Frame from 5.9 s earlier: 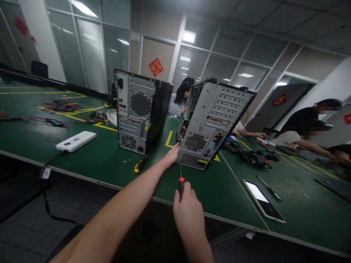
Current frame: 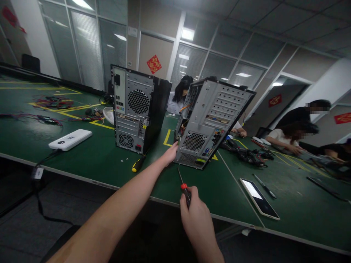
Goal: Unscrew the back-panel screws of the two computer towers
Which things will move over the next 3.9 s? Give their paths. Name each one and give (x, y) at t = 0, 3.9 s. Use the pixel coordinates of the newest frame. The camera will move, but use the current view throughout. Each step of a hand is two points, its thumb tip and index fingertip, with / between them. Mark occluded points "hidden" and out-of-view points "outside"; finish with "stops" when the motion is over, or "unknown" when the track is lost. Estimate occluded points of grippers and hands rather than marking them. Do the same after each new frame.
red-handled screwdriver: (185, 189) (217, 182)
left hand: (178, 144)/(180, 142) (119, 119)/(129, 122)
right hand: (186, 196)/(185, 194) (142, 137)/(152, 130)

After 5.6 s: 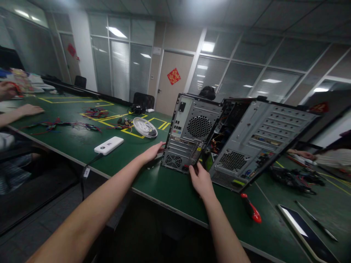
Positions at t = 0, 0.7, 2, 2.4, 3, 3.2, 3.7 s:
yellow and black screwdriver: hidden (200, 186) (216, 218) (205, 219) (202, 218) (201, 218) (196, 219)
left hand: (163, 141)/(167, 144) (154, 169)/(153, 167) (181, 171)/(180, 169) unknown
right hand: (192, 166)/(192, 160) (197, 188)/(199, 186) (213, 225)/(214, 216) (205, 228)/(206, 217) (203, 227)/(204, 214) (202, 226)/(203, 215) (197, 226)/(197, 213)

